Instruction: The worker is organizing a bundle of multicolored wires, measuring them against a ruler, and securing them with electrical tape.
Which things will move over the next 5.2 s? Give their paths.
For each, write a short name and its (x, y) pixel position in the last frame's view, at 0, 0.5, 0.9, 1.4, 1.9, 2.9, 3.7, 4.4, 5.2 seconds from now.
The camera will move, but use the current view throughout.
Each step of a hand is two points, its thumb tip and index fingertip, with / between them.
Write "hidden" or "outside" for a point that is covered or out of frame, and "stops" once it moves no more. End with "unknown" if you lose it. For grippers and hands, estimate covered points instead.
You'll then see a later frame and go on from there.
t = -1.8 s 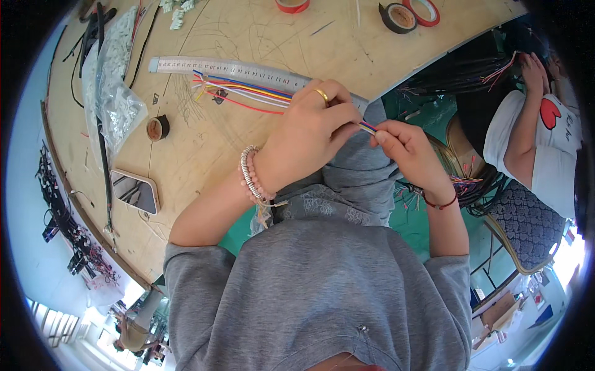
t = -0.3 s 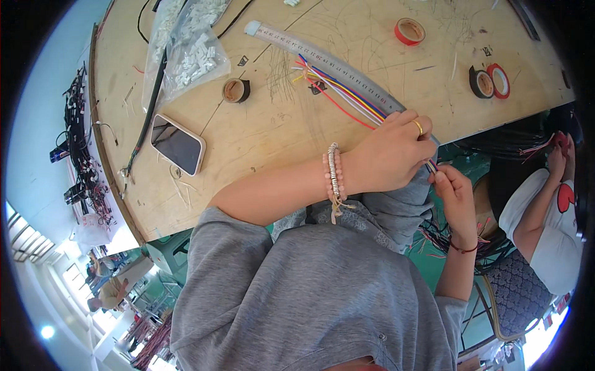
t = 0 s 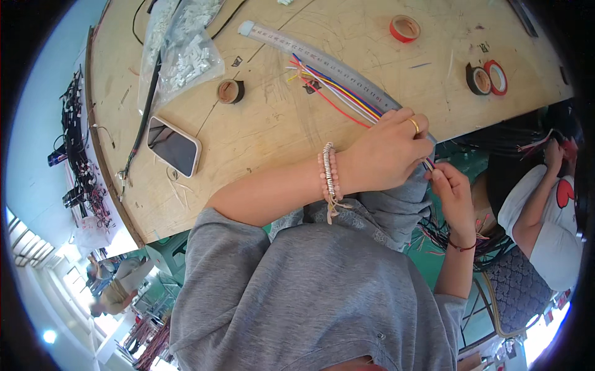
bundle of multicolored wires: (361, 105) (357, 106) (351, 97) (374, 112) (374, 108) (374, 114) stops
black electrical tape roll: (231, 91) (231, 91) (231, 91) (231, 91) (229, 90) (401, 359) (412, 344) (427, 194) (424, 176)
left hand: (416, 160)/(418, 158) (413, 156)/(416, 153) (391, 154)/(403, 141) (245, 106)/(242, 89) (233, 102)/(227, 93) (313, 309)/(311, 332) (417, 349)/(407, 368) (421, 192)/(423, 198) (424, 180)/(424, 186)

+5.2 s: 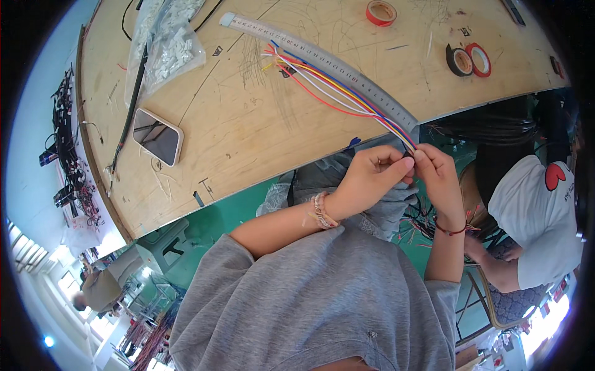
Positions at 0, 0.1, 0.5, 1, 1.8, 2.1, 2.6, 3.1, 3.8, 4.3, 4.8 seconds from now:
bundle of multicolored wires: (358, 102) (358, 102) (357, 102) (360, 104) (360, 103) (360, 104) (360, 101) (360, 99) (360, 98) (359, 98) (361, 126)
black electrical tape roll: (407, 160) (407, 159) (406, 160) (403, 153) (385, 155) (385, 154) (384, 153) (388, 150) (387, 152) (387, 151) (384, 170)
left hand: (408, 164)/(408, 171) (405, 161)/(407, 168) (400, 159)/(404, 160) (402, 153)/(402, 154) (402, 147)/(404, 150) (403, 146)/(404, 149) (403, 143)/(404, 150) (405, 144)/(405, 150) (405, 144)/(406, 149) (404, 144)/(404, 150) (399, 169)/(400, 163)
right hand: (415, 152)/(408, 156) (417, 153)/(410, 158) (416, 153)/(409, 158) (414, 153)/(406, 156) (414, 152)/(405, 158) (414, 152)/(405, 158) (414, 151)/(407, 157) (417, 151)/(409, 157) (417, 150)/(409, 157) (417, 152)/(409, 158) (404, 178)/(397, 186)

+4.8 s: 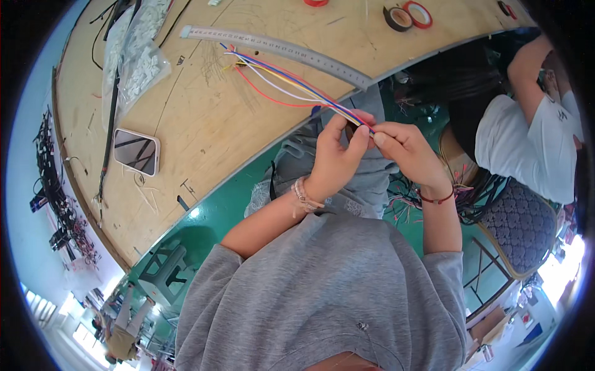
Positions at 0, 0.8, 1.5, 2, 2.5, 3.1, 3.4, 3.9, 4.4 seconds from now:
bundle of multicolored wires: (321, 97) (344, 168) (318, 177) (310, 157) (318, 165) (322, 151) (313, 149) (320, 171) (309, 174)
black electrical tape roll: (353, 133) (347, 180) (359, 154) (353, 194) (356, 184) (373, 192) (371, 193) (364, 199) (357, 200)
left hand: (367, 128)/(368, 123) (347, 143)/(337, 132) (361, 169)/(357, 134) (341, 210)/(348, 197) (339, 201)/(343, 194) (366, 189)/(378, 171) (359, 181)/(377, 168) (371, 212)/(370, 181) (367, 204)/(366, 183)
right hand: (375, 136)/(371, 147) (369, 182)/(366, 189) (362, 190)/(362, 195) (367, 179)/(359, 183) (380, 193)/(373, 205) (378, 183)/(366, 179) (382, 185)/(370, 176) (384, 193)/(378, 192) (381, 194)/(378, 204)

